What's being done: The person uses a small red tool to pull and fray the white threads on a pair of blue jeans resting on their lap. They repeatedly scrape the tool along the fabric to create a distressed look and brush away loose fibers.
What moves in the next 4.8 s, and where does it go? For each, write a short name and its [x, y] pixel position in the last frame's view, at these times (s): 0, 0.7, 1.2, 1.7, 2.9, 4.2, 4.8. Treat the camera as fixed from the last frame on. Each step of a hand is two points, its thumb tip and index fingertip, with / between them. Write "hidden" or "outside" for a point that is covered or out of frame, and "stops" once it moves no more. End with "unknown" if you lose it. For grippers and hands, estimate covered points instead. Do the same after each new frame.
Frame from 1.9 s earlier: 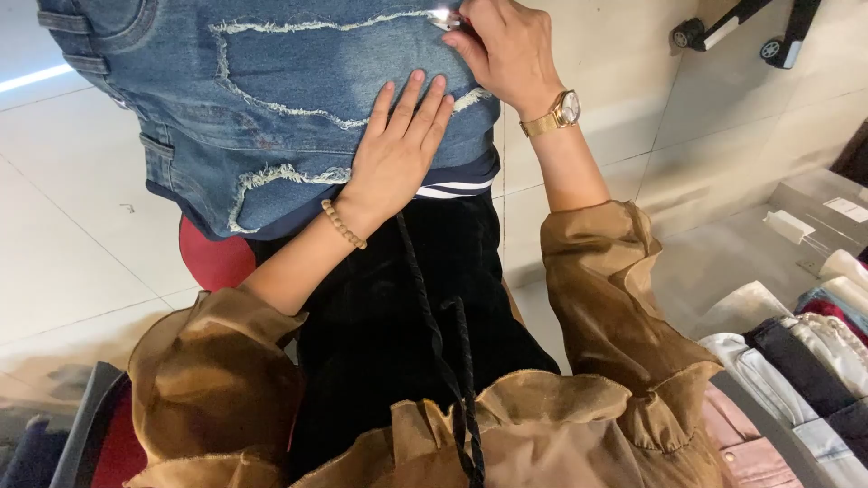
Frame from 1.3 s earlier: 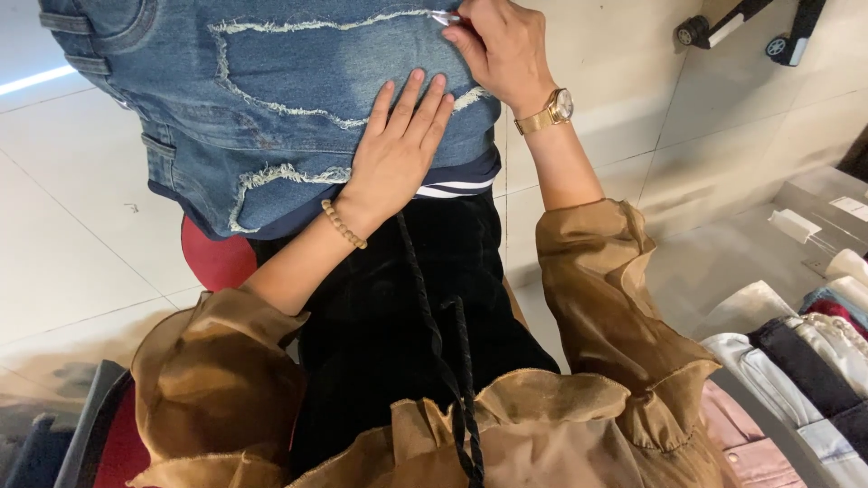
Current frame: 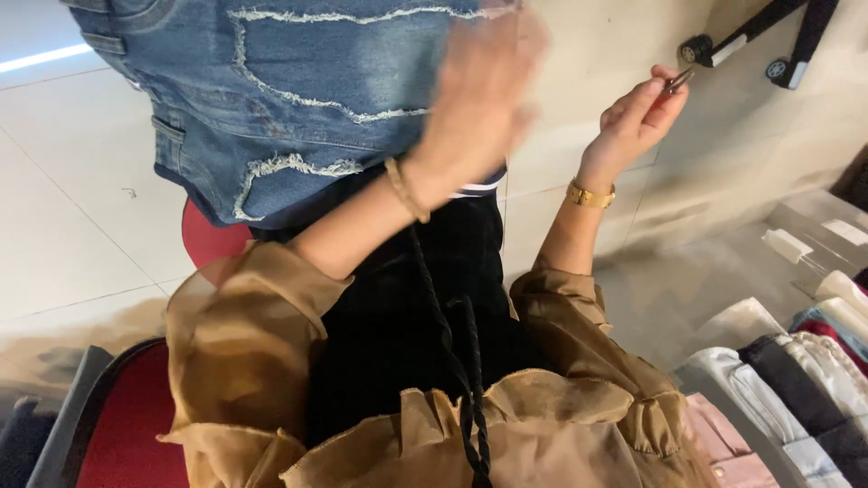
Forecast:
small red thread snips: [673, 87] [658, 121] [650, 111] [657, 115] [520, 130] [351, 220] [466, 124]
frayed blue jeans: [319, 92] [319, 92] [319, 92] [319, 92] [319, 92] [256, 105] [332, 109]
left hand: [530, 110]/[544, 34] [314, 92]/outside [570, 224]/[550, 213] unknown
right hand: [656, 84]/[649, 78] [651, 114]/[633, 107] [653, 99]/[636, 90] [647, 111]/[631, 105] [502, 123]/[513, 93] [362, 202]/[355, 199] [446, 115]/[450, 105]

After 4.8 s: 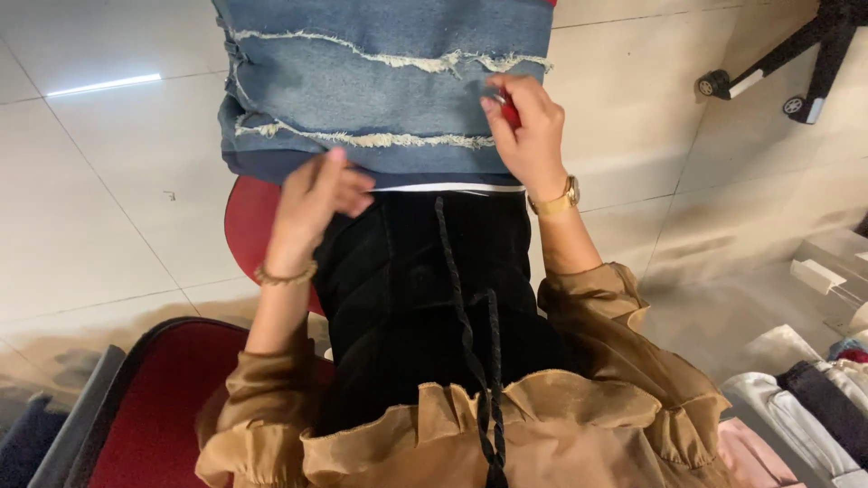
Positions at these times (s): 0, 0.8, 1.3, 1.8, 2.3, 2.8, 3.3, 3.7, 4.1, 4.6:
small red thread snips: [506, 107] [468, 117] [494, 110] [496, 127] [488, 124] [494, 125] [482, 124] stops
left hand: [337, 149]/[357, 169] [437, 155]/[415, 170] [445, 154]/[443, 150] stops
right hand: [488, 98]/[492, 88] [449, 105]/[447, 113] [485, 122]/[489, 103] [481, 136]/[491, 117] [471, 130]/[482, 119] [480, 131]/[490, 119] [462, 133]/[479, 117] [460, 130]/[477, 125] [463, 133]/[479, 117] [459, 129]/[475, 123]

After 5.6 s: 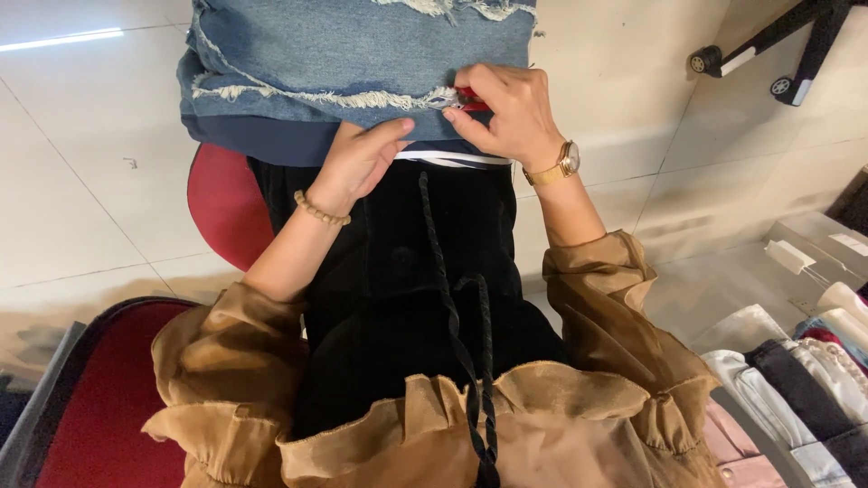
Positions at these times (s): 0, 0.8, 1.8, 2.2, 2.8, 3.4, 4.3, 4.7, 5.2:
small red thread snips: [465, 99] [447, 101] [449, 101] [432, 97] [434, 100] [423, 99] [412, 95] [410, 99] [404, 98]
left hand: [412, 122]/[414, 113] [405, 120]/[402, 129] [392, 112]/[400, 119] [392, 110]/[396, 123] [393, 112]/[396, 122] [363, 110]/[349, 138] [364, 110]/[344, 136] [364, 113]/[346, 142] [359, 117]/[365, 117]
right hand: [446, 106]/[462, 92] [429, 107]/[446, 94] [431, 107]/[448, 91] [413, 105]/[431, 86] [412, 102]/[432, 91] [403, 107]/[424, 89] [384, 100]/[403, 82] [385, 101]/[405, 87] [378, 104]/[398, 83]

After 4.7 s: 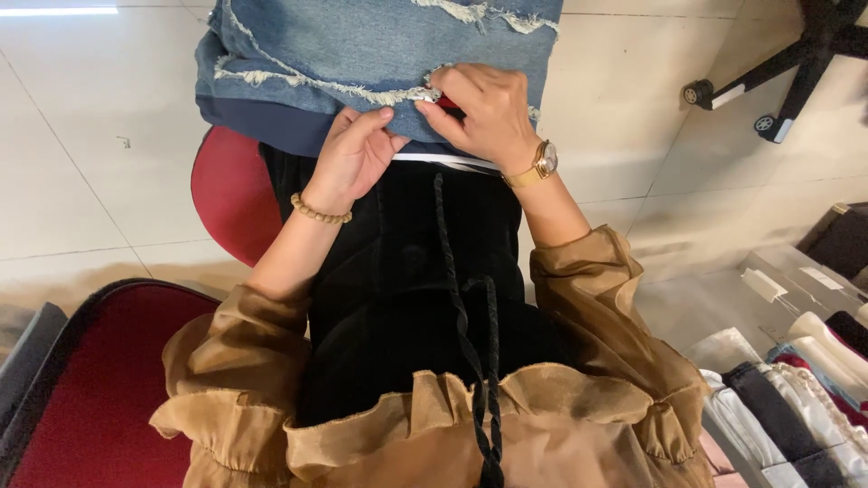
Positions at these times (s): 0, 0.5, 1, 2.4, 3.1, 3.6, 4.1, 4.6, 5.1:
small red thread snips: [442, 100] [437, 99] [430, 99] [424, 98] [414, 98] [410, 102] [410, 102] [395, 101] [397, 102]
left hand: [392, 110]/[373, 136] [387, 114]/[394, 114] [386, 114]/[395, 113] [385, 112]/[391, 118] [356, 106]/[338, 129] [358, 111]/[335, 133] [357, 112]/[334, 135] [357, 113]/[334, 137] [353, 111]/[339, 128]
right hand: [419, 99]/[438, 88] [413, 102]/[432, 84] [403, 100]/[426, 85] [397, 97]/[419, 84] [390, 102]/[409, 82] [384, 103]/[405, 88] [387, 105]/[406, 86] [369, 100]/[391, 85] [370, 100]/[390, 89]

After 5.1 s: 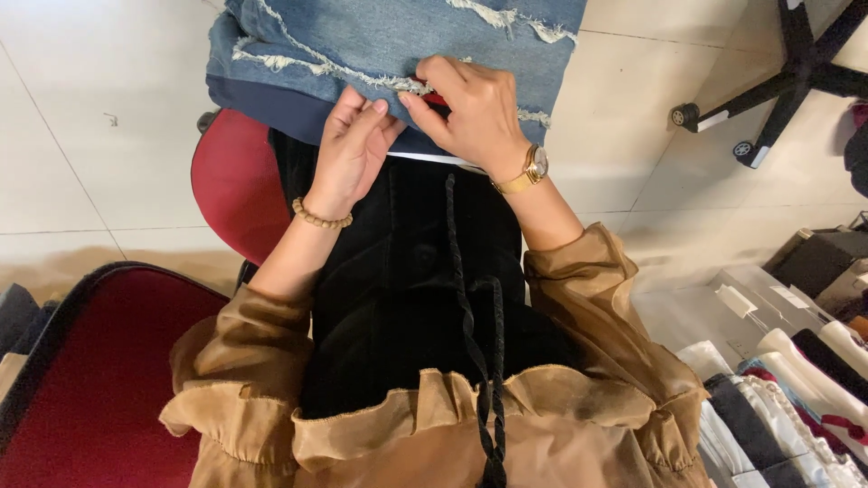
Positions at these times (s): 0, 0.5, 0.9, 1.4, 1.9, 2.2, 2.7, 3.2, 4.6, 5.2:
small red thread snips: [430, 96] [415, 97] [413, 95] [424, 100] [411, 96] [408, 97] [513, 98] [578, 157] [634, 150] [630, 124]
frayed blue jeans: [392, 66] [391, 67] [390, 69] [391, 70] [390, 71] [389, 71] [409, 51] stops
left hand: [383, 102]/[367, 118] [374, 101]/[352, 123] [374, 102]/[354, 123] [375, 102]/[353, 125] [374, 103]/[357, 122] [373, 103]/[354, 124] [381, 118]/[366, 132] [458, 118]/[398, 41] [444, 45]/outside outside
right hand: [405, 92]/[424, 83] [390, 95]/[411, 79] [388, 90]/[409, 80] [399, 100]/[419, 83] [387, 94]/[409, 80] [383, 91]/[405, 82] [491, 81]/[503, 74] [571, 148]/[585, 155] [633, 145]/[623, 144] [628, 115]/[616, 110]

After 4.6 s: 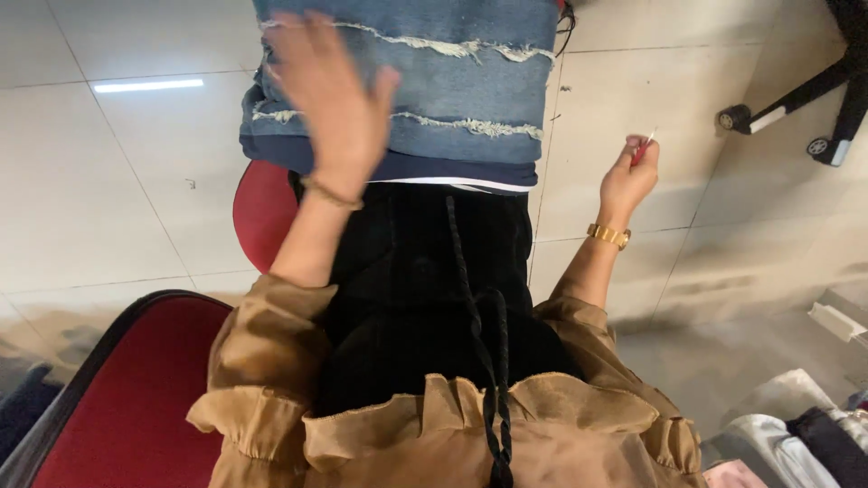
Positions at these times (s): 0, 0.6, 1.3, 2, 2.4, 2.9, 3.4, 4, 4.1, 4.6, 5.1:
small red thread snips: [640, 149] [620, 121] [496, 54] [431, 41] [546, 63] [592, 124] [488, 138] [618, 117] [643, 118] [544, 172] [564, 177]
frayed blue jeans: [403, 87] [403, 87] [403, 87] [403, 87] [403, 87] [403, 87] [391, 74] [410, 59] [416, 61] [404, 101] [400, 98]
left hand: [406, 71]/[325, 15] [417, 24]/outside [421, 119]/[421, 94] [414, 120]/[414, 98] [389, 71]/[379, 43] [499, 161]/[508, 143] [314, 111]/[284, 86] [340, 92]/[315, 33] [335, 103]/[344, 64] [367, 171]/[359, 141] [515, 240]/[521, 231]
right hand: [638, 145]/[627, 145] [616, 113]/[604, 110] [485, 57]/[497, 42] [425, 41]/[439, 44] [539, 66]/[539, 61] [571, 113]/[581, 106] [493, 128]/[471, 115] [608, 72]/[586, 67] [635, 84]/[614, 71] [538, 171]/[537, 168] [547, 181]/[538, 160]

